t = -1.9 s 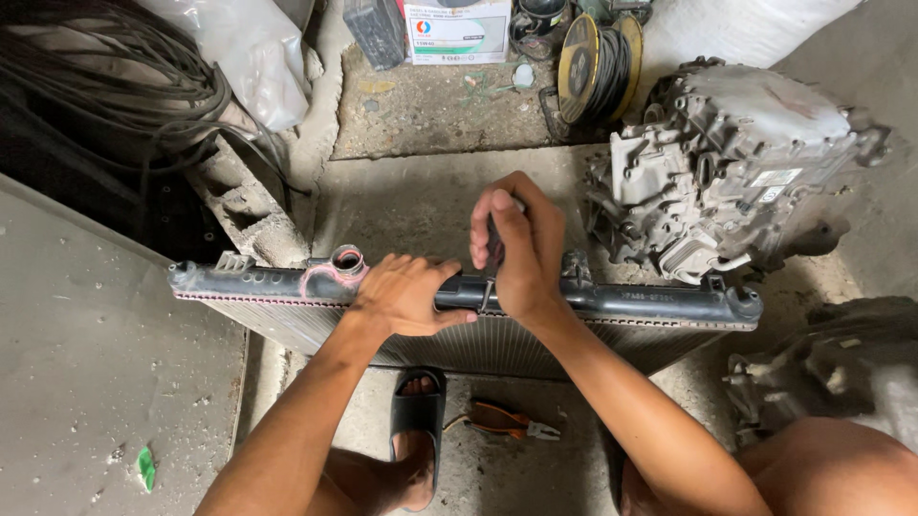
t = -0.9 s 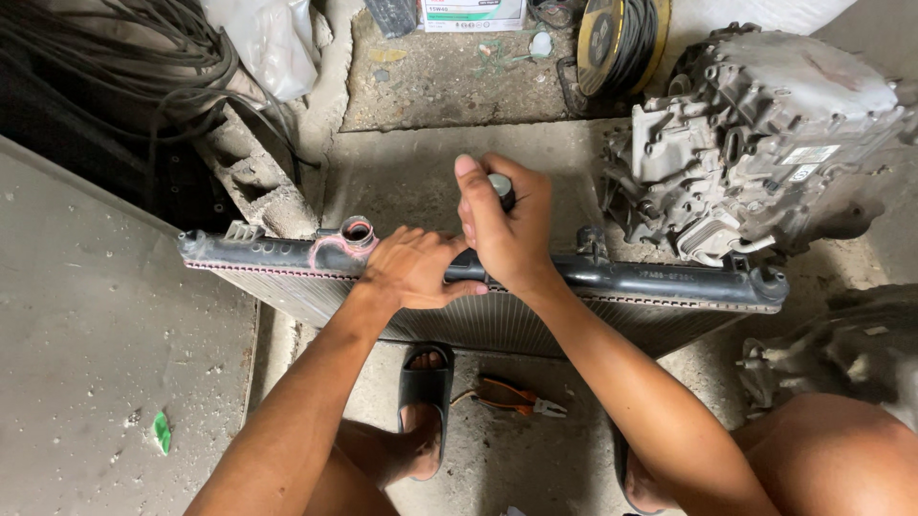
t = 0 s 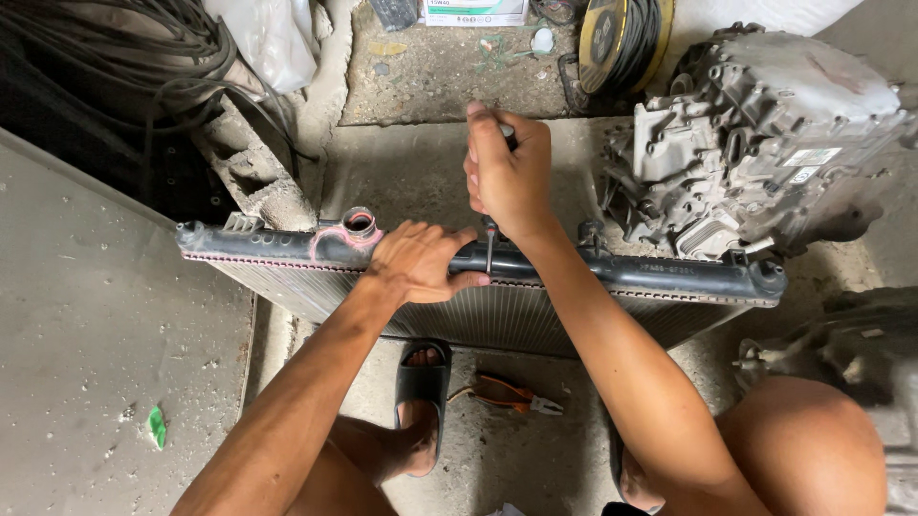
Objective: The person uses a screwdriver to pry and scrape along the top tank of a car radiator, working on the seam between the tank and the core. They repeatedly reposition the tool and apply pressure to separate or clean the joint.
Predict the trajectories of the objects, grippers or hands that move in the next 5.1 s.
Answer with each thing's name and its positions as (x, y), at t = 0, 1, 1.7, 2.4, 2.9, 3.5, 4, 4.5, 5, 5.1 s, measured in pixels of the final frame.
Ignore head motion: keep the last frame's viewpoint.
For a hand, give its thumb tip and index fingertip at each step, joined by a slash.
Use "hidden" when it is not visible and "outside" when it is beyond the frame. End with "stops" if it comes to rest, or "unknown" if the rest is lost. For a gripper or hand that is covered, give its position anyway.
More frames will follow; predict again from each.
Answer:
black and red handled flat screwdriver: (493, 215) (509, 222) (494, 224) (503, 222) (507, 226) (517, 226) (524, 225) (516, 229) (523, 229) (523, 225)
left hand: (488, 284)/(475, 233) (501, 294)/(470, 242) (500, 294)/(462, 257) (502, 294)/(473, 248) (501, 295)/(473, 246) (514, 297)/(485, 245) (516, 299)/(486, 248) stops
right hand: (474, 105)/(480, 159) (488, 138)/(497, 186) (456, 160)/(468, 202) (475, 135)/(485, 183) (484, 147)/(493, 194) (487, 144)/(495, 190) (504, 125)/(514, 173) (476, 161)/(487, 207) (489, 145)/(500, 190) (495, 129)/(505, 179)

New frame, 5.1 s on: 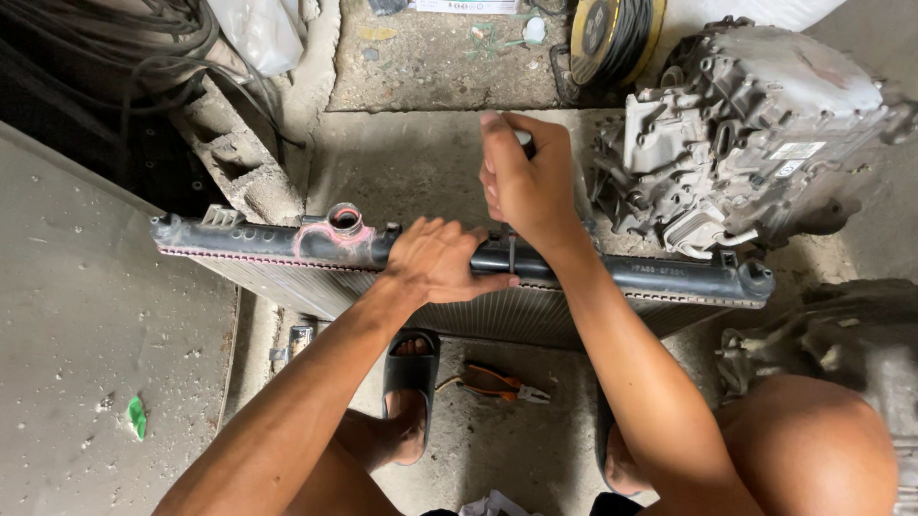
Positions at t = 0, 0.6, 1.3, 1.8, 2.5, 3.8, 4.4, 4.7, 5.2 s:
black and red handled flat screwdriver: (514, 215) (538, 217) (543, 214) (541, 223) (537, 213) (586, 217) (587, 245) (594, 271) (625, 299)
left hand: (512, 288)/(477, 243) (511, 278)/(476, 236) (510, 275)/(475, 236) (511, 283)/(477, 238) (516, 279)/(479, 238) (513, 266)/(478, 227) stops
right hand: (486, 117)/(496, 168) (508, 139)/(522, 188) (535, 110)/(541, 167) (524, 133)/(533, 185) (534, 108)/(540, 162) (583, 136)/(587, 187) (563, 204)/(566, 248) (607, 245)/(576, 275) (657, 286)/(610, 300)

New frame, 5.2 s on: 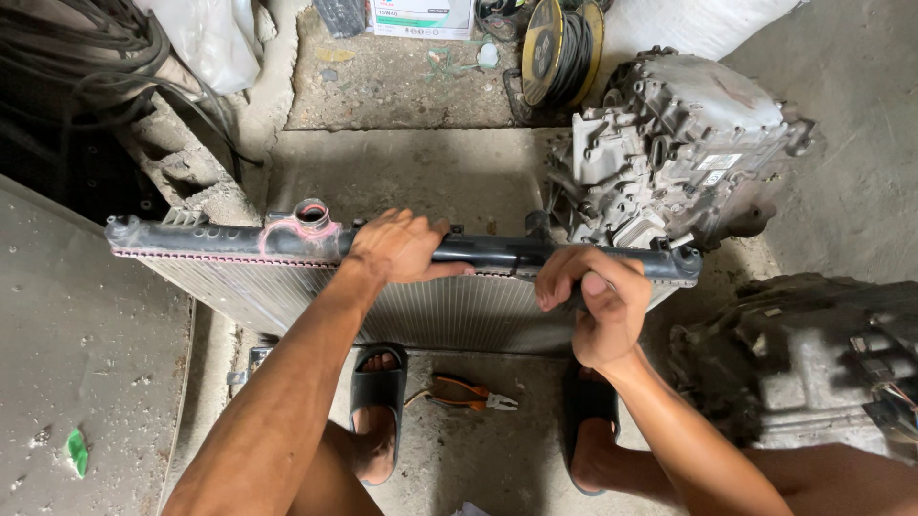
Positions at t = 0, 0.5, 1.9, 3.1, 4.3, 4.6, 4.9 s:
black and red handled flat screwdriver: (575, 292) (583, 315) (623, 258) (722, 240) (682, 235) (664, 215) (661, 203)
left hand: (471, 277)/(437, 238) (471, 275)/(437, 238) (464, 274)/(426, 242) (550, 307)/(570, 256) (624, 289)/(585, 253) (624, 291)/(587, 254) (624, 286)/(587, 243)
right hand: (601, 278)/(563, 296) (598, 312)/(564, 321) (690, 217)/(645, 251) (741, 173)/(723, 222) (725, 189)/(682, 225) (703, 143)/(669, 176) (691, 127)/(662, 167)

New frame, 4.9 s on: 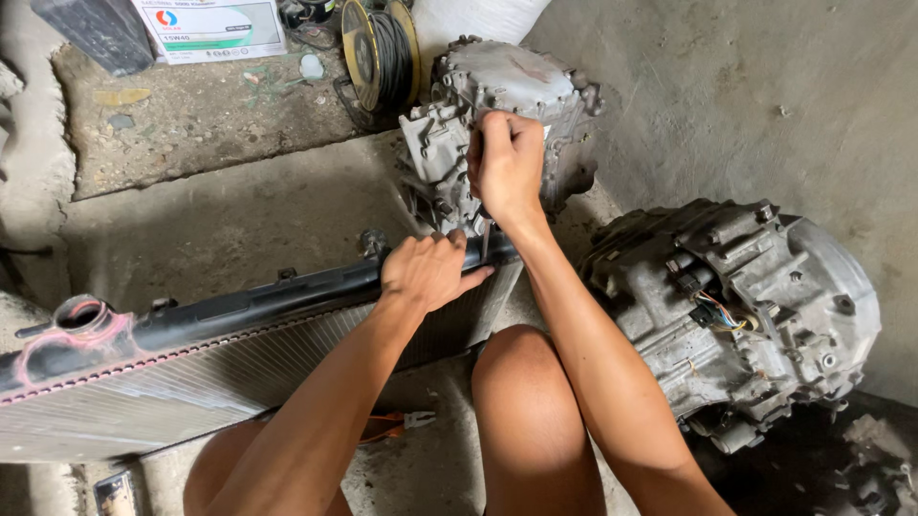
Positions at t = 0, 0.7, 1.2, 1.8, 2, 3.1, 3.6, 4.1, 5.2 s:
black and red handled flat screwdriver: (489, 189) (530, 237) (523, 227) (518, 199) (535, 205) (503, 196) (496, 187) (500, 195) (510, 206)
right hand: (491, 113)/(479, 156) (556, 187)/(542, 227) (563, 162)/(546, 202) (521, 108)/(515, 140) (553, 116)/(549, 155) (521, 96)/(507, 141) (505, 84)/(496, 127) (512, 101)/(506, 143) (532, 117)/(520, 159)

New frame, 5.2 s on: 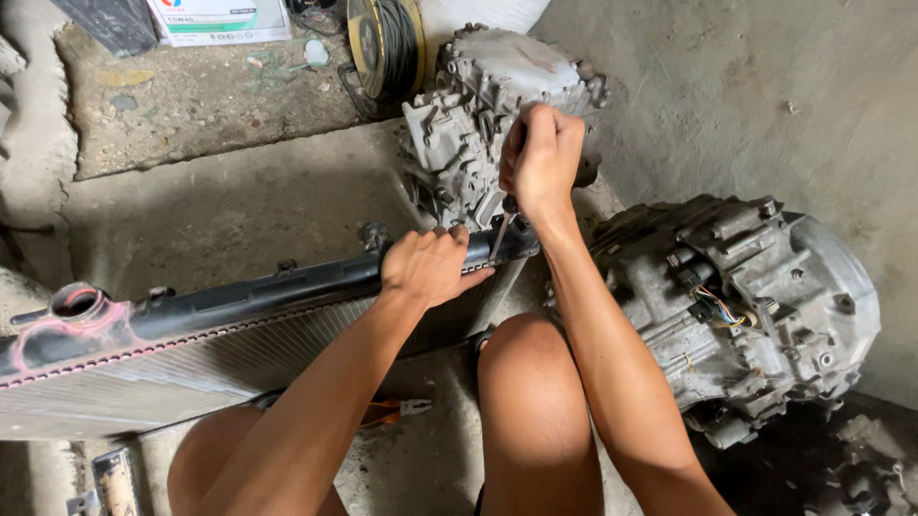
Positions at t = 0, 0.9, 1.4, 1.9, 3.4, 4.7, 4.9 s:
black and red handled flat screwdriver: (512, 196) (524, 215) (508, 194) (500, 181) (501, 201) (498, 192) (495, 191)
right hand: (537, 107)/(524, 149) (564, 139)/(544, 181) (529, 91)/(513, 137) (510, 73)/(502, 121) (522, 98)/(507, 145) (515, 88)/(503, 134) (509, 87)/(496, 131)

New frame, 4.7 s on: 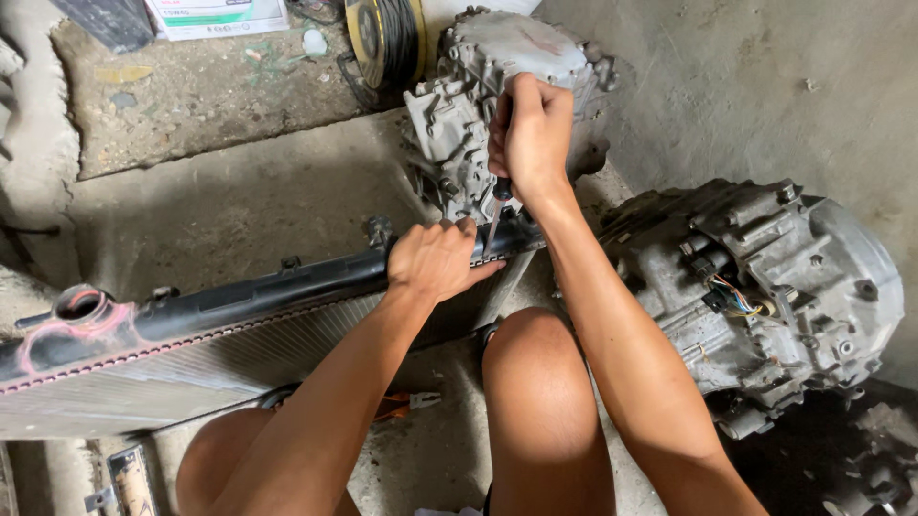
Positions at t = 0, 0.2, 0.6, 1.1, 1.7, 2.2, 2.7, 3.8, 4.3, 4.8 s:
black and red handled flat screwdriver: (503, 182) (500, 182) (495, 170) (491, 181) (488, 176) (487, 179) (484, 186) (490, 179) (482, 175) (370, 266)
left hand: (499, 266)/(459, 225) (501, 266)/(459, 229) (499, 266)/(459, 233) (498, 268)/(455, 234) (501, 268)/(460, 240) (497, 265)/(457, 238) (499, 266)/(459, 244) (419, 284)/(416, 207) (342, 335)/(342, 239) (339, 344)/(326, 303)
right hand: (520, 73)/(508, 121) (514, 72)/(501, 119) (498, 58)/(491, 104) (504, 67)/(493, 118) (491, 64)/(488, 113) (495, 64)/(488, 116) (500, 74)/(488, 124) (506, 66)/(498, 112) (486, 53)/(484, 103) (319, 222)/(326, 205)

